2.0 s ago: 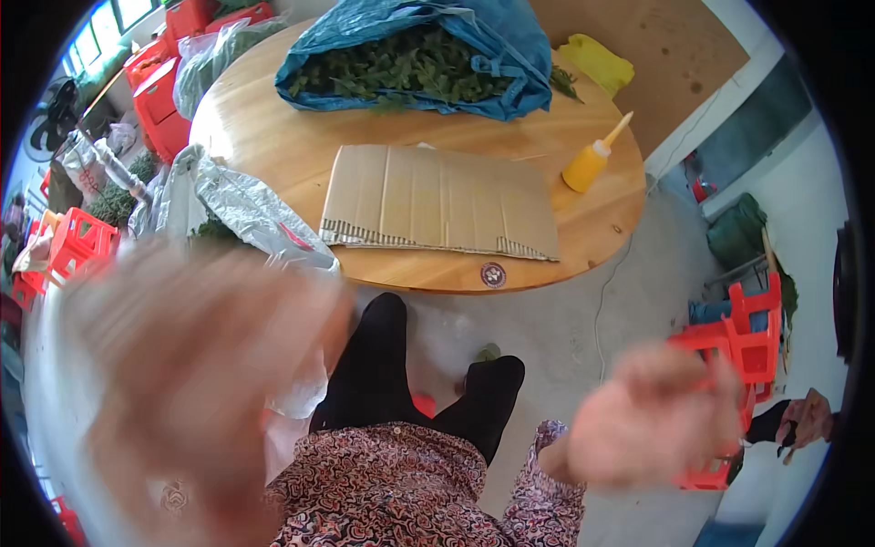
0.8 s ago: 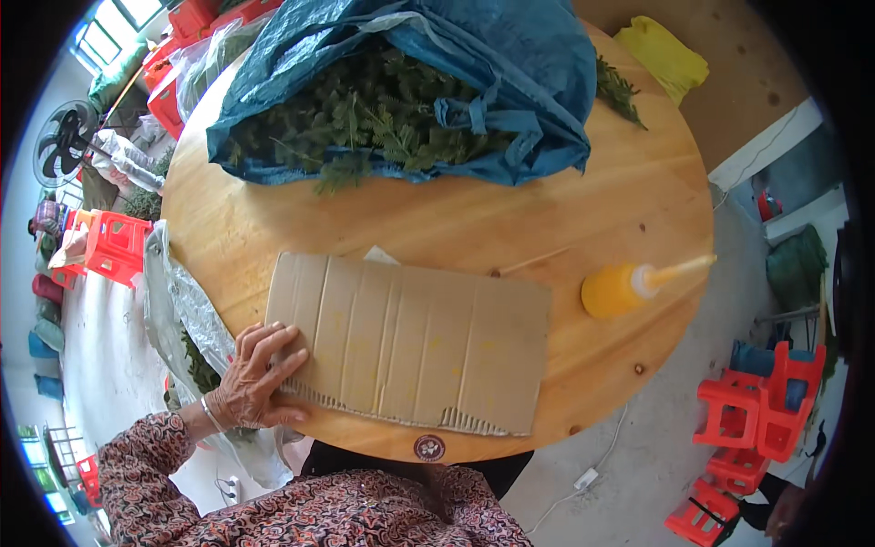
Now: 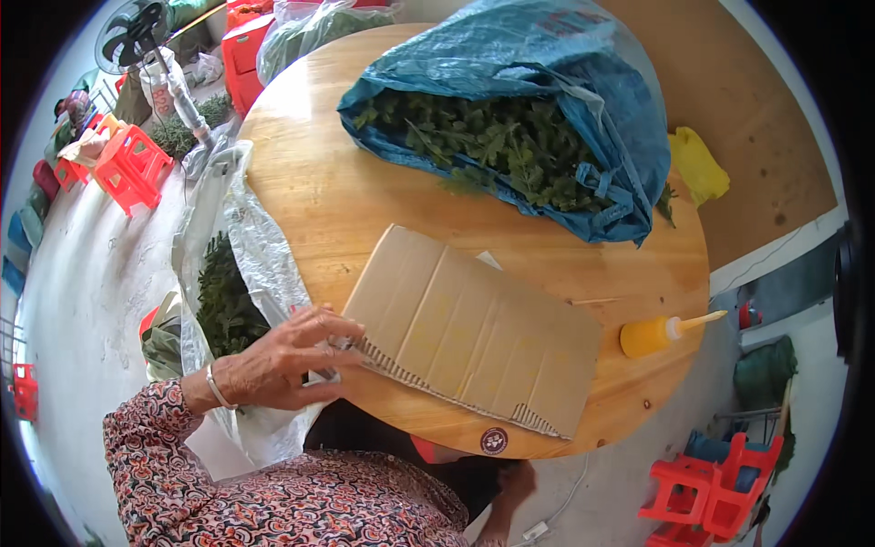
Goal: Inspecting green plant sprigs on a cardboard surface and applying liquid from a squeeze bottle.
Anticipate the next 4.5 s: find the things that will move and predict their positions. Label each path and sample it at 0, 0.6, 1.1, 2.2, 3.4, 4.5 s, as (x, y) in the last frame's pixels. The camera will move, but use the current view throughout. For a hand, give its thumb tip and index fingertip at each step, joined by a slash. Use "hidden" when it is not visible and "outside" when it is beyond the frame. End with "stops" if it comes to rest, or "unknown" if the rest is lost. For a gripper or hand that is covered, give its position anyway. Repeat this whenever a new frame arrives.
yellow squeeze bottle: (651, 335) (651, 335) (672, 343) (541, 494) (620, 402) (615, 380)
green plant sprig: (465, 179) (486, 190) (499, 197) (469, 353) (465, 347) hidden
left hand: (343, 388)/(362, 357) (463, 204)/(475, 189) (476, 206)/(480, 202) (501, 489)/(540, 487) (466, 409)/(468, 359) unknown
right hand: (520, 461)/(511, 463) (658, 356)/(692, 346) (663, 341)/(689, 333) (533, 528)/(560, 457) (623, 428)/(622, 375) (600, 394)/(612, 359)

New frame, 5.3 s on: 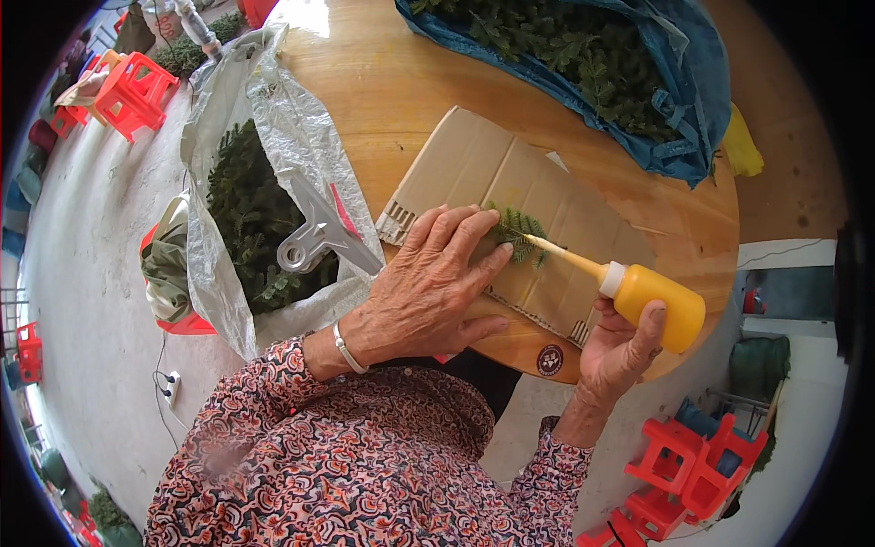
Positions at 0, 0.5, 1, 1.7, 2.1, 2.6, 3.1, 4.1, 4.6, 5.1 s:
yellow squeeze bottle: (654, 304) hidden hidden (670, 320) (675, 326) (678, 329) (677, 328) (679, 342) (680, 348) (681, 356)
green plant sprig: (517, 231) (521, 234) (525, 238) (529, 240) (532, 241) (526, 248) (349, 171) hidden hidden hidden
green plant sprig: hidden hidden hidden hidden hidden hidden hidden hidden (554, 176) (606, 254)

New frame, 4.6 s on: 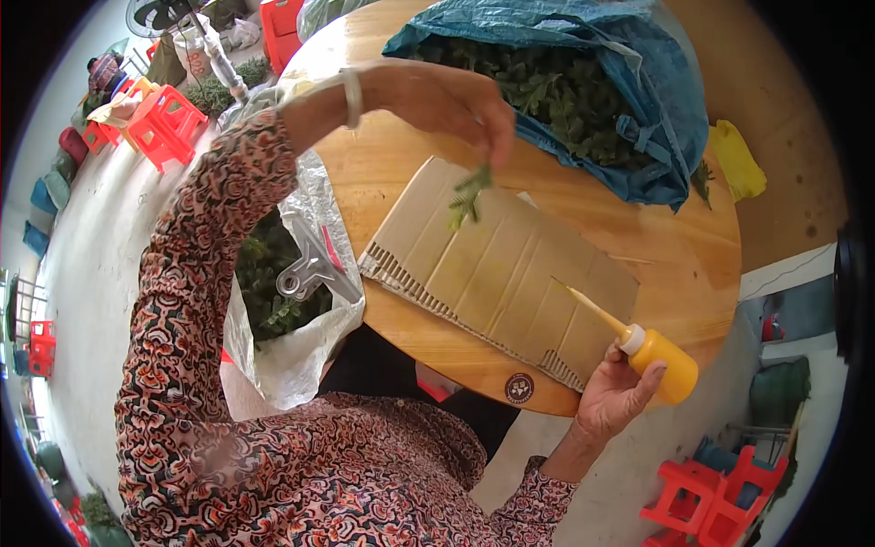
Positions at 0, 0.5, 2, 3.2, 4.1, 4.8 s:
yellow squeeze bottle: (659, 362) (662, 371) hidden (617, 193) (630, 196) (631, 202)
green plant sprig: (469, 196) (531, 260) (531, 260) (531, 260) (531, 260) (532, 236)
brown cardboard sheet: (502, 273) (502, 273) hidden (474, 239) (488, 245) (488, 245)
left hand: (480, 145)/(490, 162) (526, 247)/(523, 242) (403, 313)/(404, 279) (425, 310)/(426, 272) (489, 241)/(506, 221) (509, 283)/(514, 253)
right hand: (662, 364)/(660, 341) (671, 376)/(661, 348) (220, 36)/(222, 64) (618, 289)/(591, 274) (636, 191)/(607, 179) (642, 198)/(611, 184)

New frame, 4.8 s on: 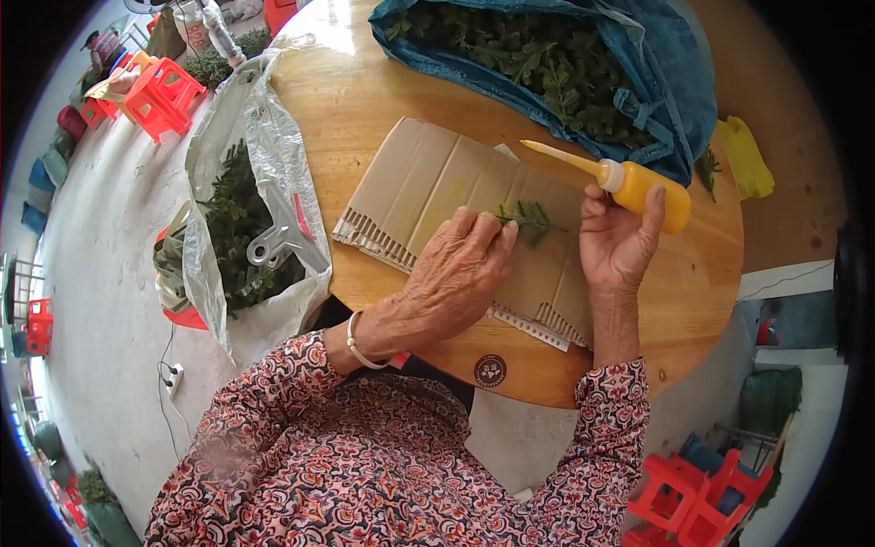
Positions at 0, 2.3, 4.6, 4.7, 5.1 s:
yellow squeeze bottle: (644, 193) (660, 207) (669, 231) stops
right hand: (656, 190)/(623, 170) (663, 199)/(646, 198) (673, 222)/(657, 220) stops

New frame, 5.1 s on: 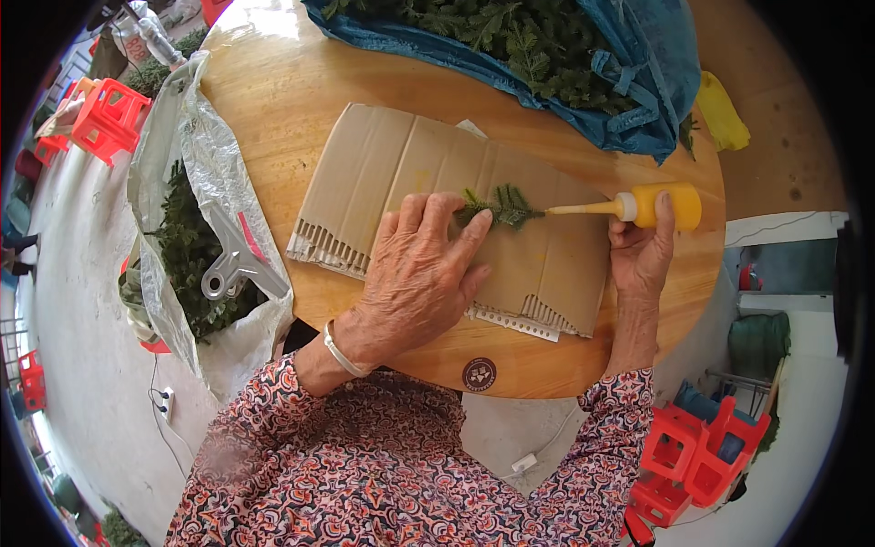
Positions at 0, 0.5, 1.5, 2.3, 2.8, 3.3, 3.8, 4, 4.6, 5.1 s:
green plant sprig: (502, 209) hidden hidden (466, 227) hidden hidden hidden hidden hidden hidden
green plant sprig: hidden hidden hidden hidden hidden hidden (428, 96) (470, 227) (487, 242) (490, 231)
right hand: (665, 197)/(645, 193) (672, 201)/(650, 197) (653, 195)/(625, 185) (662, 200)/(628, 191) (671, 203)/(641, 193) (670, 207)/(642, 194) (670, 209)/(641, 198) (672, 204)/(640, 194) (670, 204)/(633, 187) (670, 206)/(630, 185)

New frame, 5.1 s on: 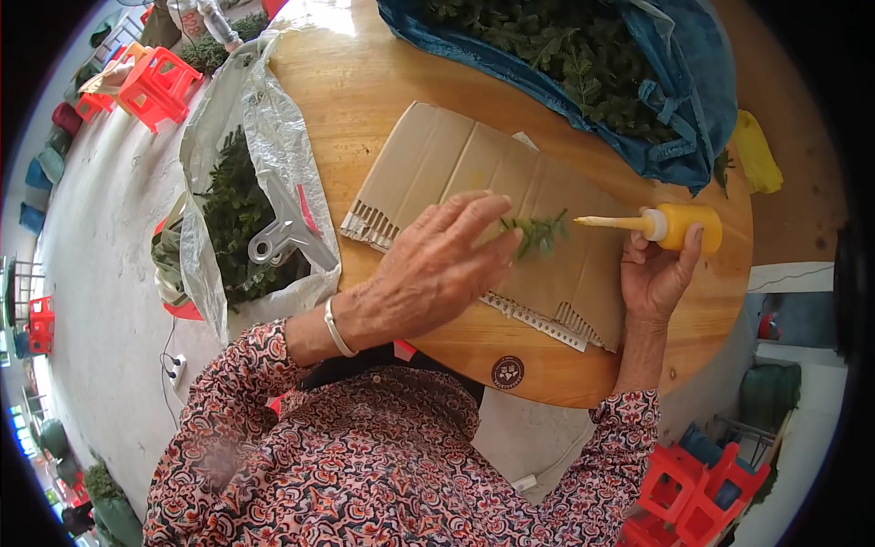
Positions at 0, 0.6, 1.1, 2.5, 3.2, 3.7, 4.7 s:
yellow squeeze bottle: (682, 228) (681, 226) (686, 230) (689, 261) (695, 259) stops
green plant sprig: (536, 231) (552, 236) (554, 254) (544, 254) stops
left hand: (496, 262)/(520, 235) (524, 293)/(538, 258) (524, 316)/(538, 259) (512, 330)/(539, 269) stops
right hand: (697, 227)/(662, 206) (697, 227)/(662, 208) (705, 233)/(672, 212) (689, 261)/(680, 235) (694, 258)/(684, 237) (700, 254)/(688, 239) (705, 250)/(685, 242)

